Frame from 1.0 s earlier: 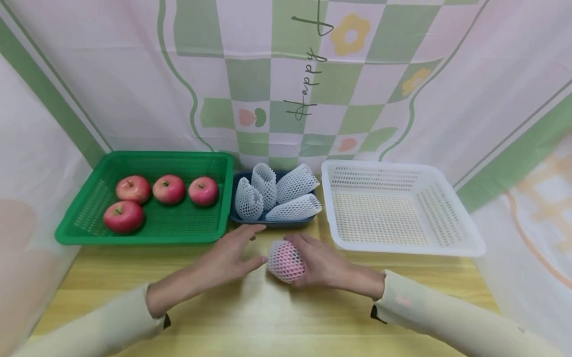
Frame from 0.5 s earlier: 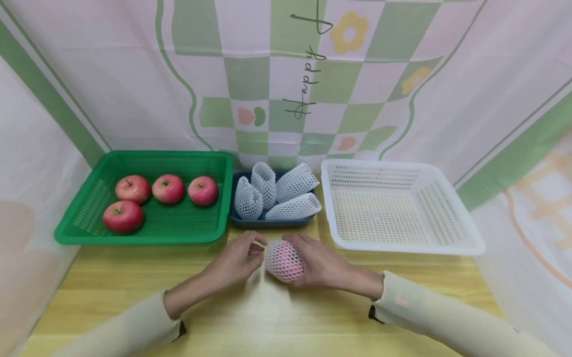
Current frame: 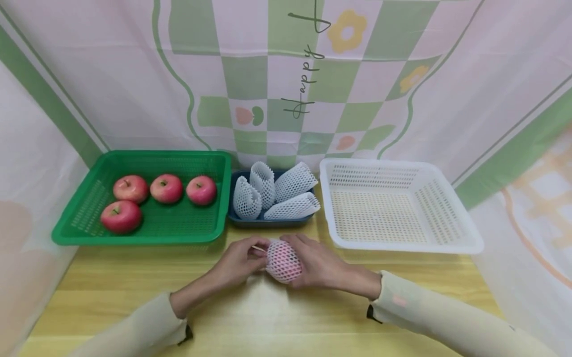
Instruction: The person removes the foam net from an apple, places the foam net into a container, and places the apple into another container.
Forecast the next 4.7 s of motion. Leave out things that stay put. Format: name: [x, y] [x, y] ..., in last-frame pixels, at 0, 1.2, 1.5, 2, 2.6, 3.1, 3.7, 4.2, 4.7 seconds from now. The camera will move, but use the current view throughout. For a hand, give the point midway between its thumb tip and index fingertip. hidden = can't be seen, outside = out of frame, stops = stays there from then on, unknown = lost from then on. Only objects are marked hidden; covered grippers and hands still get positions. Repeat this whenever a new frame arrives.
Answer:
red apple: [284, 261] [277, 261] [278, 261] [275, 260] [269, 259] [270, 261] [269, 263] [263, 255] [245, 241]
white foam net: [283, 261] [281, 263] [282, 262] [285, 261] [294, 253] [303, 215] [292, 181] [285, 183] [284, 185]
left hand: [282, 254] [292, 260] [291, 258] [287, 257] [286, 255] [286, 257] [285, 257] [280, 250] [263, 238]
right hand: [298, 261] [294, 259] [295, 258] [302, 263] [321, 253] [329, 217] [325, 177] [314, 180] [314, 183]

